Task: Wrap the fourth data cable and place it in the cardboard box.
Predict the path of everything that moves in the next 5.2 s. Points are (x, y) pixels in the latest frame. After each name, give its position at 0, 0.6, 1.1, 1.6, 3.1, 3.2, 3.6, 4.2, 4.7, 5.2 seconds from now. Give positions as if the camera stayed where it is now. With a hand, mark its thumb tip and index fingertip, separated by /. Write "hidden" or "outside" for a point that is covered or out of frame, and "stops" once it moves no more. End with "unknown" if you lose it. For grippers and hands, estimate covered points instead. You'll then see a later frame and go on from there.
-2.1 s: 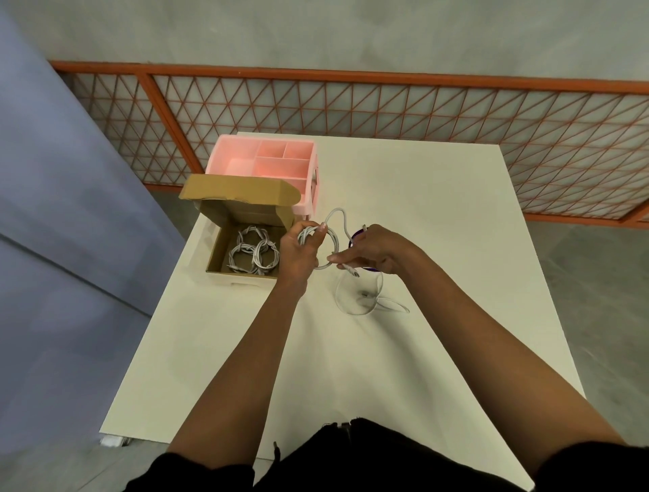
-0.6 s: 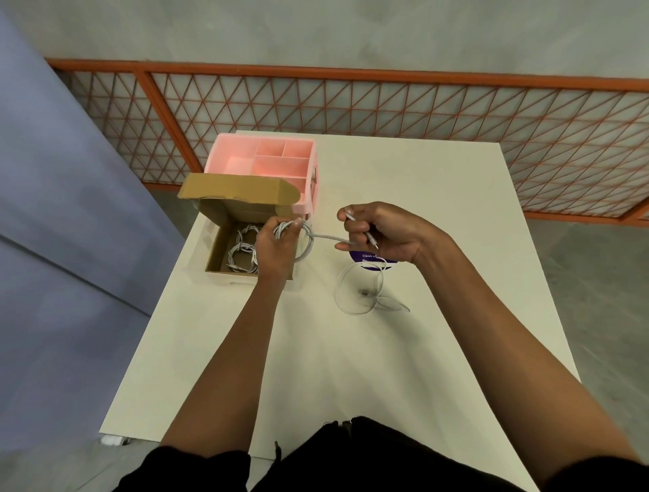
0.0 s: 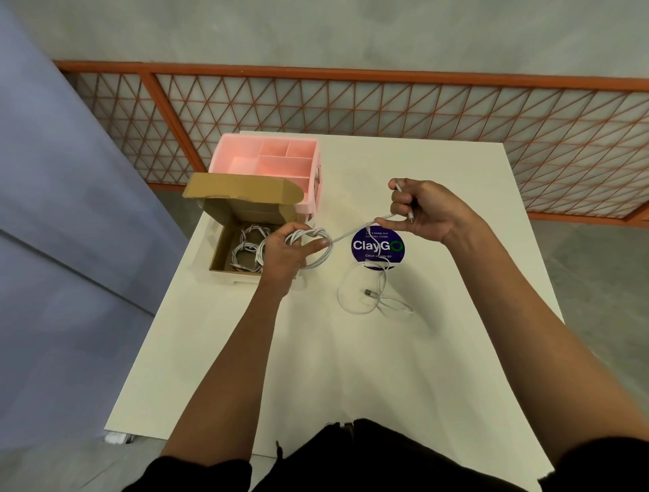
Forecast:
thick grey-white data cable: (315, 246) (311, 235) (312, 235) (319, 238) (325, 232) (324, 232) (316, 233) (305, 246) (301, 251) (306, 255)
left hand: (328, 239)/(315, 234) (321, 225)/(308, 222) (319, 225)/(305, 224) (326, 230)/(312, 228) (340, 228)/(323, 220) (337, 228)/(321, 221) (332, 227)/(315, 220) (313, 238)/(299, 236) (306, 238)/(291, 238) (285, 235)/(298, 243)
right hand: (394, 190)/(391, 187) (379, 233)/(372, 233) (364, 235)/(357, 234) (351, 234)/(347, 234) (327, 246)/(329, 243) (329, 246)/(326, 244) (328, 245)/(328, 243) (346, 236)/(335, 238) (360, 268)/(346, 268) (395, 267)/(372, 269)

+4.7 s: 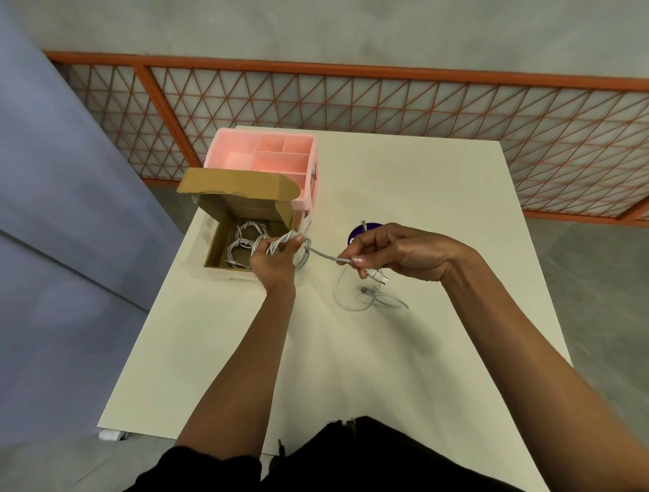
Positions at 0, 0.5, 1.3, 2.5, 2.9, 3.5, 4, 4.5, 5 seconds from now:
thick grey-white data cable: (297, 248) (302, 252) (326, 239) (332, 235) (333, 239) (328, 239) (325, 233) (309, 235) (311, 234)
left hand: (302, 234)/(287, 235) (281, 231)/(295, 239) (306, 238)/(308, 238) (340, 229)/(333, 220) (343, 234)/(338, 224) (338, 229)/(330, 218) (340, 233)/(329, 221) (319, 226)/(305, 220) (319, 224)/(308, 219)
right hand: (356, 265)/(342, 266) (392, 265)/(369, 266) (413, 206)/(412, 217) (361, 235)/(356, 238) (344, 237)/(342, 237) (339, 245)/(333, 250) (318, 261)/(316, 255) (325, 269)/(324, 257) (339, 255)/(332, 257)

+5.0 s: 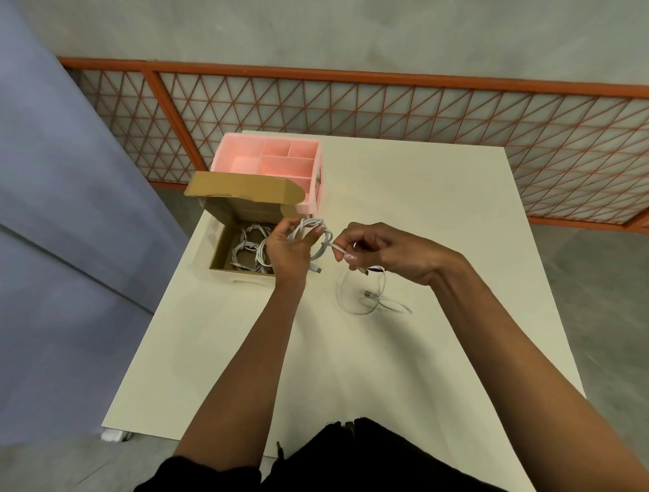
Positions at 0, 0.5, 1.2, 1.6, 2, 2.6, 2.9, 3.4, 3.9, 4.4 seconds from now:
thick grey-white data cable: (315, 237) (329, 246) (311, 236) (319, 229) (332, 230) (343, 228) (346, 228) (342, 234) (335, 227) (331, 228)
left hand: (323, 228)/(312, 223) (344, 244)/(328, 243) (322, 223)/(304, 233) (312, 205)/(315, 215) (349, 227)/(321, 221) (334, 206)/(336, 214) (341, 210)/(345, 215) (361, 238)/(340, 228) (354, 234)/(326, 236) (349, 237)/(319, 241)
right hand: (343, 259)/(336, 260) (368, 248)/(360, 254) (367, 280)/(353, 281) (356, 283)/(362, 289) (371, 252)/(366, 265) (371, 234)/(362, 233) (369, 234)/(361, 230) (351, 243)/(347, 239) (344, 249)/(336, 234) (340, 260)/(335, 236)

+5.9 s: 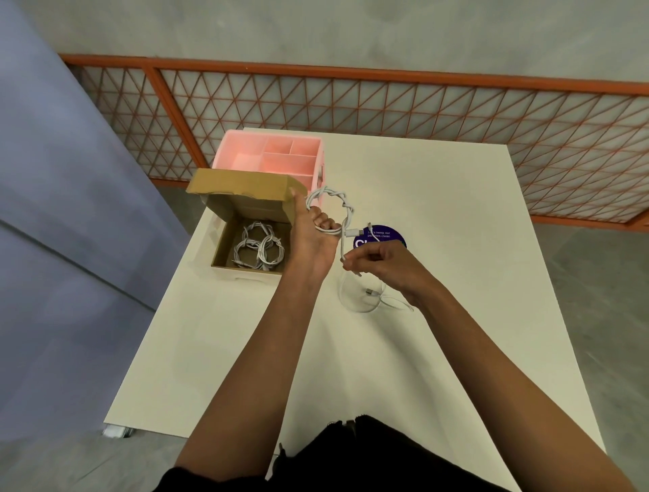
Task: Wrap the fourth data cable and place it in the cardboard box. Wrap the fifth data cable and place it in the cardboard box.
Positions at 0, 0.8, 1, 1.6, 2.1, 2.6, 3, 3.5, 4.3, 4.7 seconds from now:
thick grey-white data cable: (332, 211) (353, 221) (351, 220) (354, 233) (349, 239) (339, 240) (309, 261) (261, 244) stops
thin white data cable: (370, 291) (370, 291) (370, 291) (370, 291) (370, 291) (370, 291) (370, 291) (370, 291) (370, 291) (380, 277)
left hand: (298, 186)/(319, 210) (331, 215)/(348, 237) (333, 219)/(351, 235) (343, 235)/(347, 244) (330, 237)/(344, 245) (336, 245)/(333, 248) (291, 254)/(298, 262) (245, 249)/(245, 249) (276, 256)/(278, 253) (370, 286)/(363, 295)
right hand: (348, 265)/(344, 260) (363, 249)/(353, 236) (361, 234)/(351, 235) (358, 243)/(353, 248) (353, 247)/(348, 253) (355, 239)/(352, 246) (336, 266)/(329, 262) (292, 252)/(285, 241) (356, 267)/(342, 270) (408, 283)/(395, 288)

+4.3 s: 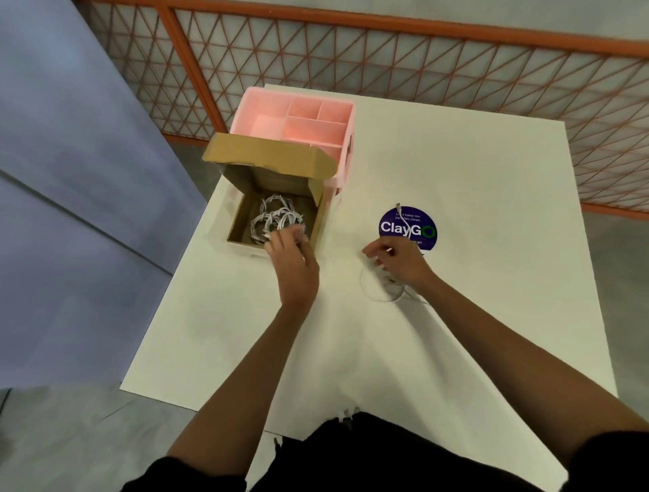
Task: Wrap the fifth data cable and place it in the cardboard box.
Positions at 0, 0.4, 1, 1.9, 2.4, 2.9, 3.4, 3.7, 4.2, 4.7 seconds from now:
thin white data cable: (391, 280) (422, 275) (419, 259) (427, 279) (403, 296) (435, 285) (431, 300) (435, 302) (403, 267) (385, 285)
left hand: (298, 237)/(299, 232) (396, 276)/(387, 285) (392, 252)/(386, 242) (341, 210)/(355, 225) (350, 205)/(361, 195) (366, 221)/(382, 233) (375, 228)/(387, 248) (374, 228)/(397, 243) (364, 211)/(389, 209) (353, 214)/(360, 204)
right hand: (382, 254)/(367, 255) (437, 275)/(422, 279) (408, 263)/(401, 242) (413, 205)/(404, 210) (373, 257)/(372, 268) (379, 206)/(383, 228) (382, 198)/(386, 215) (384, 201)/(387, 218) (387, 242)/(377, 261) (374, 266)/(369, 287)

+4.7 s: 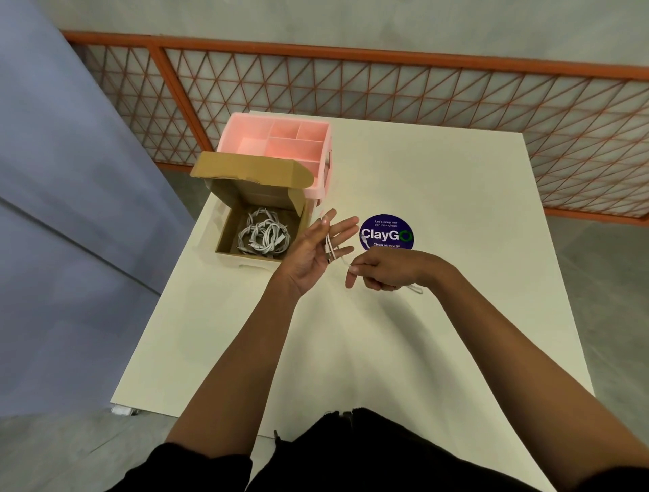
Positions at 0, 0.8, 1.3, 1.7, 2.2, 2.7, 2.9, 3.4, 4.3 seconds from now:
thin white data cable: (338, 254) (361, 255) (367, 251) (352, 234) (342, 253) (359, 260) (364, 264) (364, 265) (369, 248)
left hand: (329, 218)/(336, 210) (355, 237)/(383, 241) (354, 233)/(352, 246) (350, 220)/(367, 213) (345, 227)/(340, 213) (364, 251)/(387, 251) (360, 245)/(373, 263) (365, 245)/(352, 262) (353, 226)/(345, 247)
right hand: (351, 265)/(348, 285) (367, 203)/(371, 218) (373, 206)/(376, 228) (379, 230)/(371, 248) (351, 267)/(356, 291) (361, 220)/(376, 237) (361, 211)/(370, 213) (370, 213)/(371, 221) (368, 224)/(387, 242)

